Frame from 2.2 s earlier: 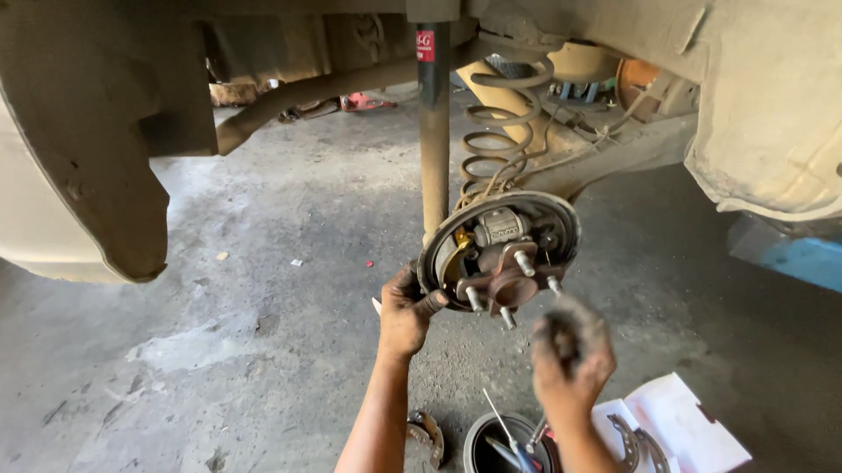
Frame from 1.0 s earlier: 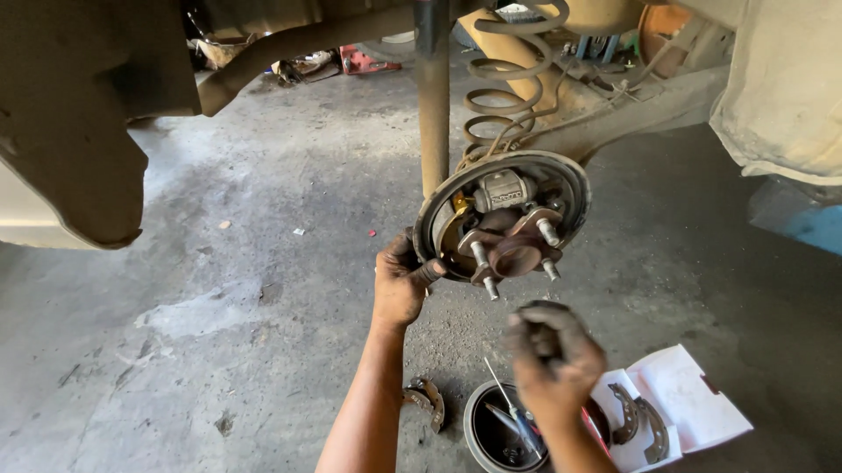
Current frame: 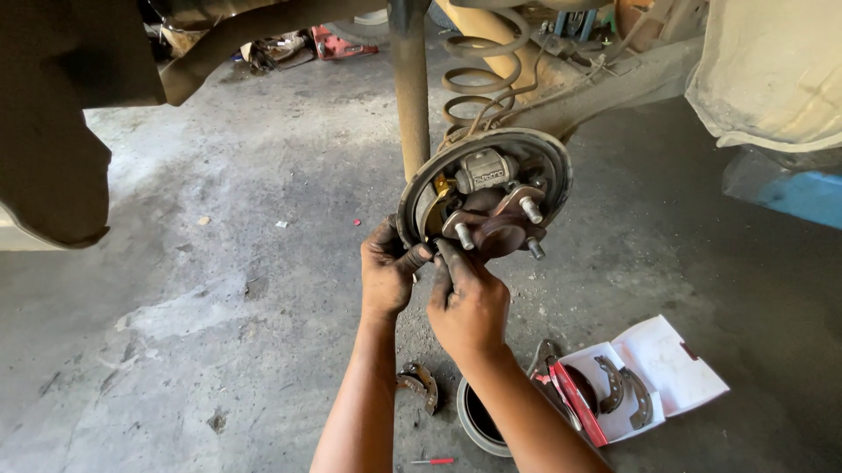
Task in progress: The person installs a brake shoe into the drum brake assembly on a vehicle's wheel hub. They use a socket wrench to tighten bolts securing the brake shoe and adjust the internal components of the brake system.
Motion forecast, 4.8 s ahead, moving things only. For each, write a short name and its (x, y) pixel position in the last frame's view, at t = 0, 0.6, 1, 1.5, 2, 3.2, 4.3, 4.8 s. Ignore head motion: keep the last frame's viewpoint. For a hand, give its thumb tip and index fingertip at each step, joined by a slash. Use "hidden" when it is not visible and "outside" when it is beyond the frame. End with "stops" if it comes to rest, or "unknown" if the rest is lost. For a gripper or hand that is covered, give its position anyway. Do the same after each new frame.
right hand: (441, 263)/(436, 250) (442, 249)/(442, 246) (443, 250)/(440, 245) (442, 249)/(442, 246) (447, 272)/(434, 249) (503, 306)/(494, 292) (496, 415)/(493, 420) unknown

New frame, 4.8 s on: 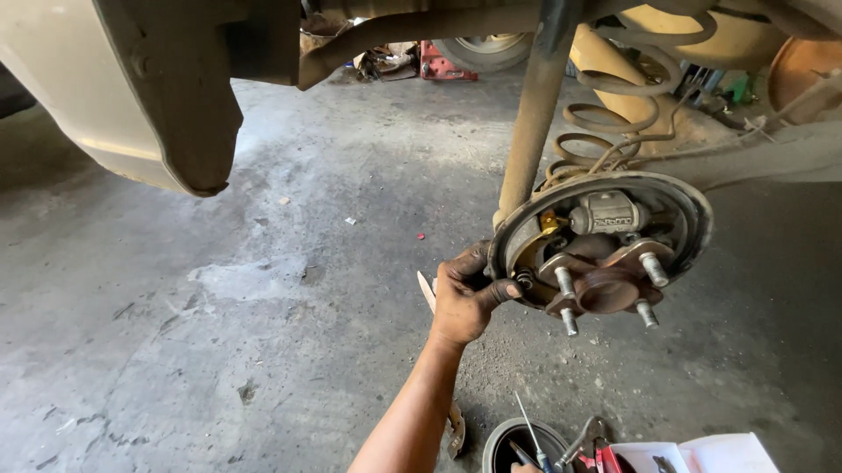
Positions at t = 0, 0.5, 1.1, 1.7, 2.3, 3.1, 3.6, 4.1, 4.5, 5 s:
left hand: (526, 286)/(515, 252) (524, 286)/(512, 270) (537, 285)/(527, 268) (535, 286)/(521, 254) (530, 292)/(514, 259) (537, 290)/(514, 228) (528, 292)/(498, 227) (522, 280)/(496, 227) (531, 283)/(532, 255) (538, 290)/(542, 281)

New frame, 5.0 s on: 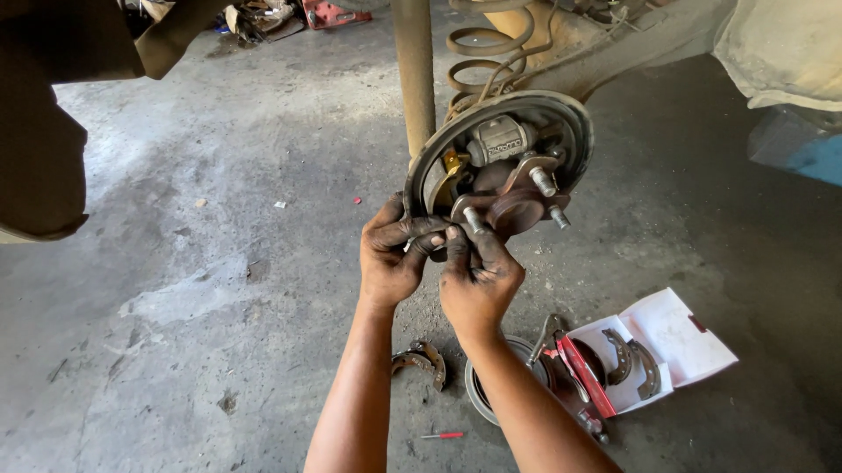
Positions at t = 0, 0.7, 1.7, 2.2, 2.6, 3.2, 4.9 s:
right hand: (458, 225)/(457, 221) (455, 235)/(453, 229) (458, 233)/(458, 230) (453, 230)/(454, 228) (453, 230)/(452, 229) (447, 238)/(449, 226) (508, 392)/(510, 379)

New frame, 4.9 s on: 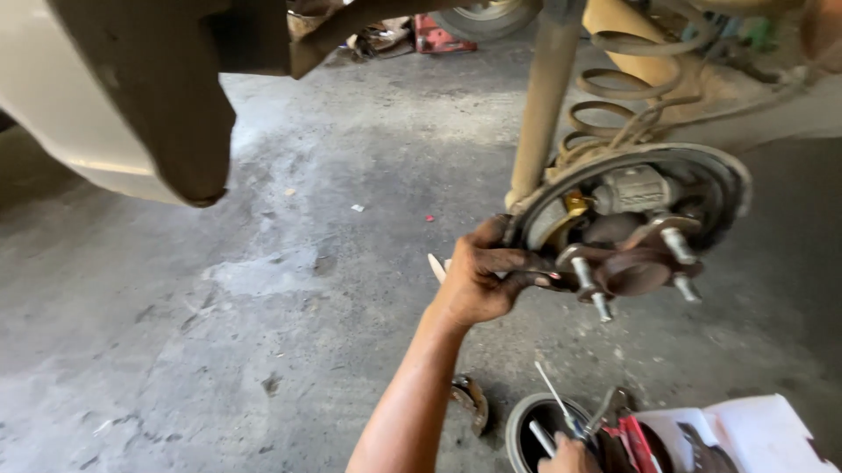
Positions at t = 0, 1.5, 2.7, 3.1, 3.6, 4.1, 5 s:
silver socket driver with dark handle: (546, 441) (585, 323) (586, 320) (588, 317) (598, 323) hidden hidden
left hand: (547, 272)/(552, 270) (551, 270)/(553, 267) (549, 269)/(558, 260) (544, 271)/(562, 260) (547, 264)/(554, 264) (552, 267)/(558, 271) (536, 261)/(566, 260)
right hand: (553, 461)/(558, 446) (583, 351)/(580, 302) (590, 341)/(584, 300) (593, 336)/(583, 298) (601, 348)/(594, 308) (579, 437)/(573, 434) (476, 451)/(475, 455)

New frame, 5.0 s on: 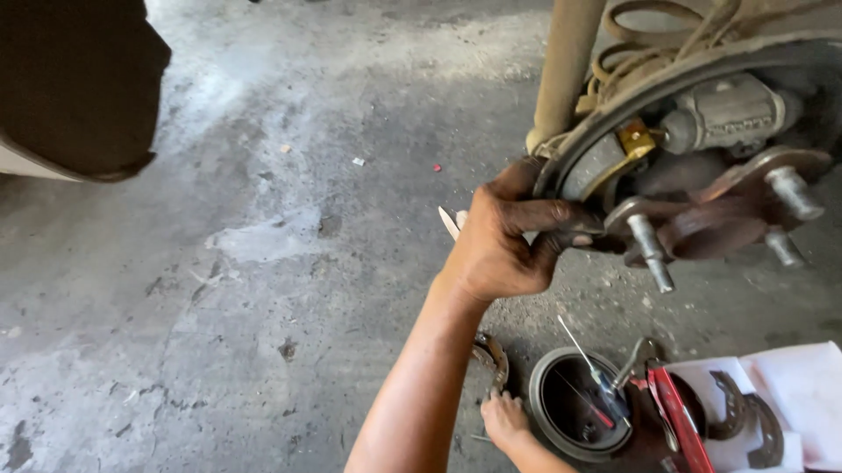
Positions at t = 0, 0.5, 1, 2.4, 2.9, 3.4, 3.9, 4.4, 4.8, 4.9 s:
silver socket driver with dark handle: hidden hidden hidden hidden hidden hidden (648, 329) (641, 306) (630, 305) (625, 299)
left hand: (557, 225)/(597, 224) (580, 222)/(595, 225) (588, 232)/(581, 238) (596, 241)/(591, 232) (613, 248)/(604, 238) (604, 243)/(599, 230) (588, 233)/(602, 229) stops
right hand: (493, 407)/(491, 411) (502, 389)/(501, 385) (612, 283)/(616, 262) (604, 295)/(608, 268) unknown

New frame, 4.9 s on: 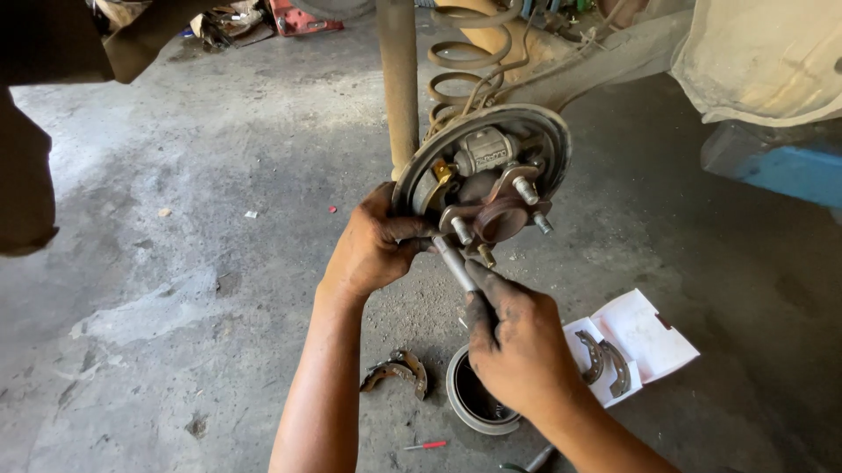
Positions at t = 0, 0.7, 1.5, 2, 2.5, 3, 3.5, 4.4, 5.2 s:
silver socket driver with dark handle: (466, 279) (458, 279) (446, 272) (448, 279) (453, 279) (452, 278) (451, 273) (463, 279) (462, 277)
left hand: (437, 237)/(440, 234) (429, 240)/(415, 226) (425, 232)/(416, 209) (423, 238)/(408, 204) (424, 231)/(406, 208) (426, 230)/(412, 199) (429, 237)/(413, 202) stops
right hand: (470, 308)/(464, 267) (462, 302)/(462, 268) (455, 294)/(451, 261) (453, 295)/(452, 264) (456, 294)/(454, 270) (454, 303)/(456, 271) (460, 311)/(454, 271) (464, 301)/(461, 266) (467, 302)/(462, 267)

